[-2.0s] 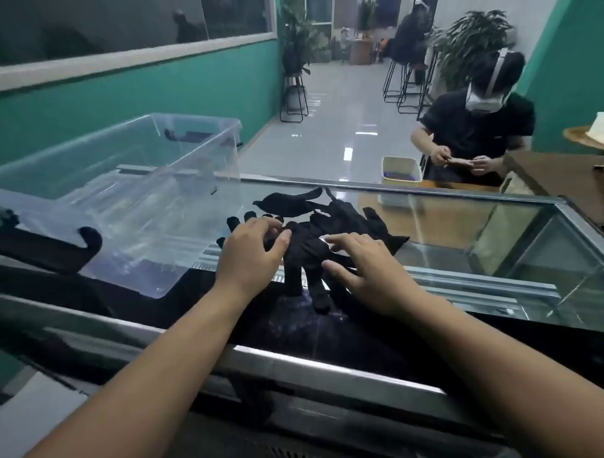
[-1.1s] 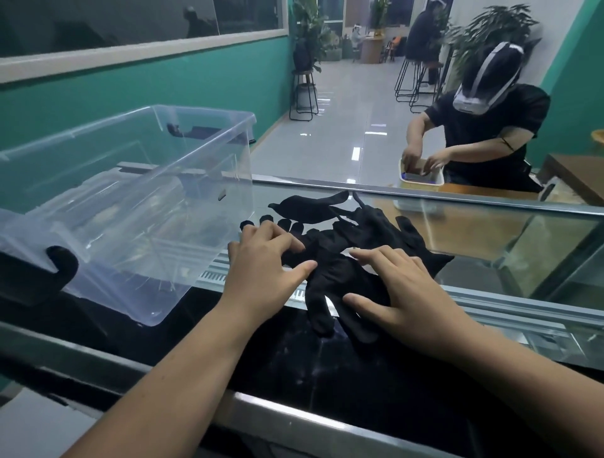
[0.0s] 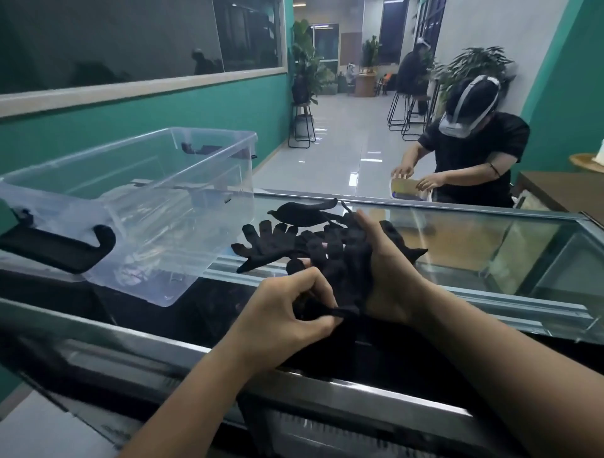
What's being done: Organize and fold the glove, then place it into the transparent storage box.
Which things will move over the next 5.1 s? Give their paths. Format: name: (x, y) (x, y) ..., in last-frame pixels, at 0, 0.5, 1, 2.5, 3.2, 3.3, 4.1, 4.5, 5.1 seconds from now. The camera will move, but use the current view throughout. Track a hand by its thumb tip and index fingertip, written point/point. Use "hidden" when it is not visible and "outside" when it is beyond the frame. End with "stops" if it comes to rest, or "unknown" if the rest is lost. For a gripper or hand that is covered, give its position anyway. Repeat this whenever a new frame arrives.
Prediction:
black knit glove: (340, 281) (348, 306) (342, 319) stops
black knit glove: (356, 230) (356, 230) (370, 238) (318, 265) (347, 265) (347, 270) (342, 304) (345, 309) (345, 312)
left hand: (331, 316)/(327, 307) (338, 315)/(336, 313) (341, 308)/(339, 309) (317, 259)/(312, 257) (343, 295)/(351, 282) (339, 300)/(346, 287) (347, 361)/(348, 342) (347, 352)/(344, 311) (349, 348)/(342, 290)
right hand: (350, 207)/(307, 245) (360, 224)/(351, 226) (394, 261)/(399, 254) (325, 237)/(302, 298) (352, 230)/(320, 238) (354, 231)/(321, 241) (340, 259)/(325, 258) (342, 259)/(326, 257) (360, 263)/(353, 232)

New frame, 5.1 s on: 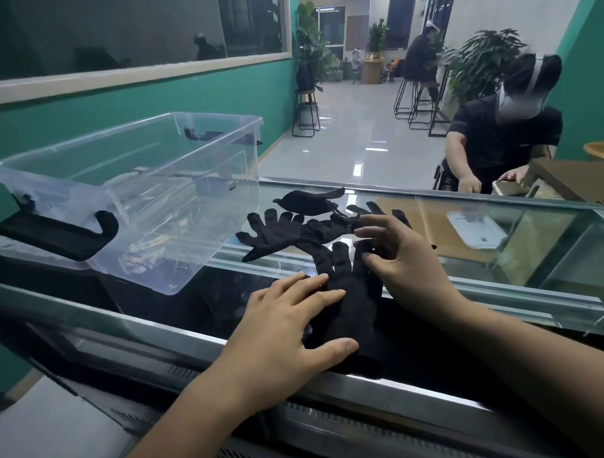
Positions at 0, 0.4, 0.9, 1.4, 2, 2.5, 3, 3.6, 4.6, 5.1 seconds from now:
black knit glove: (347, 312) (347, 312) (347, 312) (344, 298) (343, 290) (343, 279) (342, 287) (341, 288) (345, 294) (342, 290)
black knit glove: (351, 304) (351, 304) (351, 304) (344, 293) (345, 286) (343, 276) (342, 285) stops
left hand: (358, 340)/(351, 280) (363, 337)/(354, 277) (358, 321)/(346, 274) (351, 349)/(340, 328) (337, 318)/(332, 313) (333, 291)/(326, 282) (334, 297)/(333, 291) (330, 284)/(325, 289) (334, 303)/(337, 283) (327, 282)/(323, 283)
right hand: (369, 253)/(362, 220) (370, 249)/(367, 211) (380, 270)/(378, 253) (361, 325)/(358, 318) (355, 326)/(346, 313) (356, 290)/(358, 269) (360, 294)/(350, 288) (354, 288)/(356, 283) (360, 308)/(346, 285) (357, 285)/(358, 280)

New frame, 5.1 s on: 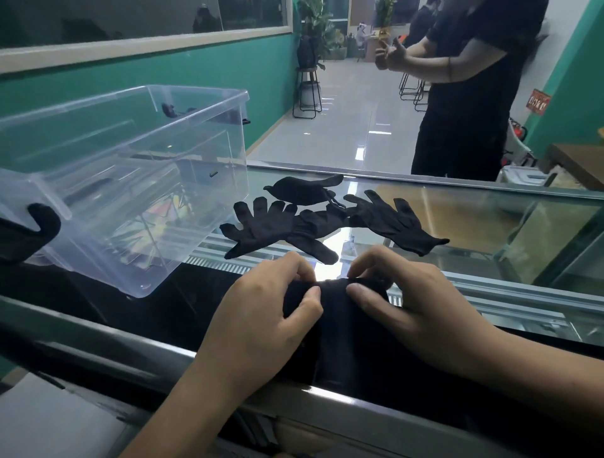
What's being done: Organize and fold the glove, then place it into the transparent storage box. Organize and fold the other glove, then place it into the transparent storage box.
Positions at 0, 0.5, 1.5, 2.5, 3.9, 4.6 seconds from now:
black knit glove: (335, 297) (337, 306) (287, 227) (180, 118) (180, 187) (180, 187)
black knit glove: (335, 295) (337, 303) (291, 226) (184, 117) (182, 186) (182, 186)
black knit glove: (263, 227) (263, 227) (263, 227) (263, 227) (263, 227) (258, 243)
black knit glove: (316, 225) (316, 225) (316, 225) (316, 225) (316, 225) (304, 225)
left hand: (318, 288)/(312, 289) (342, 320)/(340, 282) (241, 216)/(268, 195) (154, 118)/(165, 96) (249, 251)/(249, 241) (230, 234)/(242, 245)
right hand: (353, 292)/(355, 286) (357, 284)/(363, 288) (317, 263)/(313, 276) (285, 249)/(278, 258) (291, 256)/(298, 244) (300, 251)/(301, 246)

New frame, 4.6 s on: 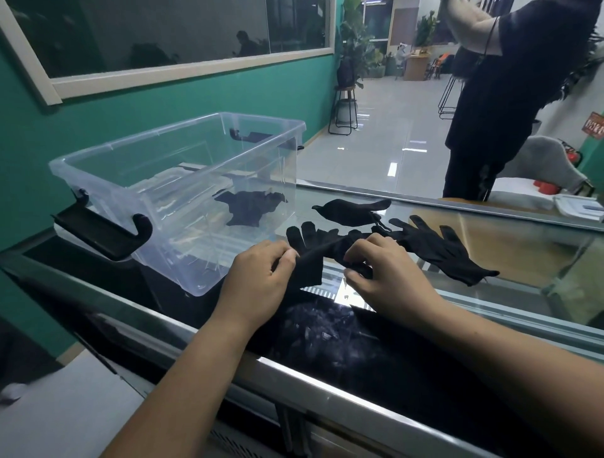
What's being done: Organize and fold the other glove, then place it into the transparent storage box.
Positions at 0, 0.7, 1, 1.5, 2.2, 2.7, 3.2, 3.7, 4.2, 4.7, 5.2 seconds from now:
black knit glove: (311, 260) (323, 274) (319, 286) (324, 293) (318, 304) stops
black knit glove: (351, 246) (358, 248) (359, 242) (356, 228) (327, 263) (304, 239) (323, 216) (330, 241) (324, 268) (323, 281) (327, 284)
left hand: (288, 251)/(297, 261) (322, 293)/(323, 290) (318, 292)/(320, 281) (325, 296)/(330, 280) (299, 265)/(309, 255) (270, 242)/(304, 229) (290, 210)/(299, 202) (307, 257)/(321, 221) (309, 303)/(310, 295) (320, 326)/(319, 316) (316, 316)/(322, 284)
right hand: (349, 270)/(350, 266) (347, 267)/(353, 265) (355, 255)/(361, 261) (365, 233)/(367, 238) (356, 237)/(348, 243) (368, 229)/(357, 236) (371, 215)/(357, 237) (354, 188)/(300, 234) (344, 202)/(318, 230) (341, 209)/(320, 235) (349, 205)/(325, 230)

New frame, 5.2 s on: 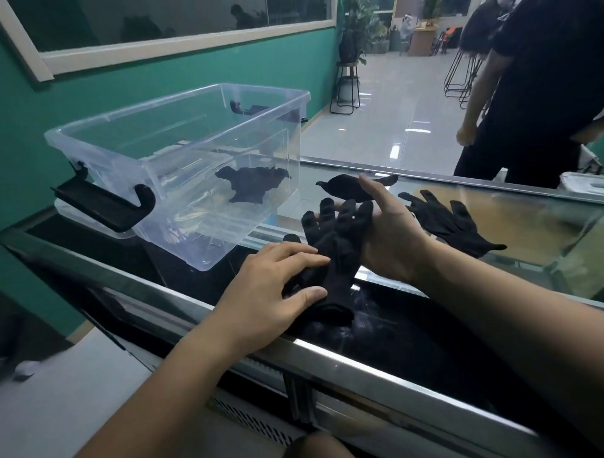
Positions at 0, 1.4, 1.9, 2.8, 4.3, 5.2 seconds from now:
black knit glove: (334, 257) (333, 265) (327, 262) (325, 261) (320, 268) (317, 270)
left hand: (323, 289)/(328, 258) (327, 288)/(334, 260) (324, 319)/(322, 300) (311, 279)/(308, 281) (301, 266)/(302, 268) (314, 284)/(309, 266)
right hand: (356, 177)/(331, 204) (353, 260)/(345, 250) (332, 301)/(327, 289) (337, 275)/(333, 255) (342, 270)/(335, 259) (333, 281)/(325, 269)

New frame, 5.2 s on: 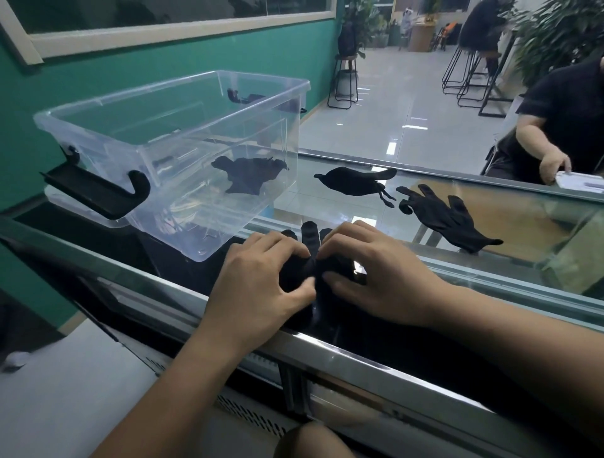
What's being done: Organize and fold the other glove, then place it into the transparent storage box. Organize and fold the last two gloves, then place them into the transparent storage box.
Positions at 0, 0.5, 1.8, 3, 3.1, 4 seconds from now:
black knit glove: (314, 264) (312, 265) (320, 246) (241, 182) stops
black knit glove: (315, 262) (313, 263) (322, 244) (243, 180) stops
left hand: (312, 276)/(307, 257) (299, 252)/(296, 250) (285, 234)/(305, 221) (221, 108)/(231, 93) (230, 86)/(235, 76) (340, 189)/(343, 169)
right hand: (331, 273)/(323, 261) (333, 253)/(324, 237) (344, 222)/(346, 245) (346, 222)/(340, 248) (346, 222)/(341, 249) (344, 223)/(347, 249)

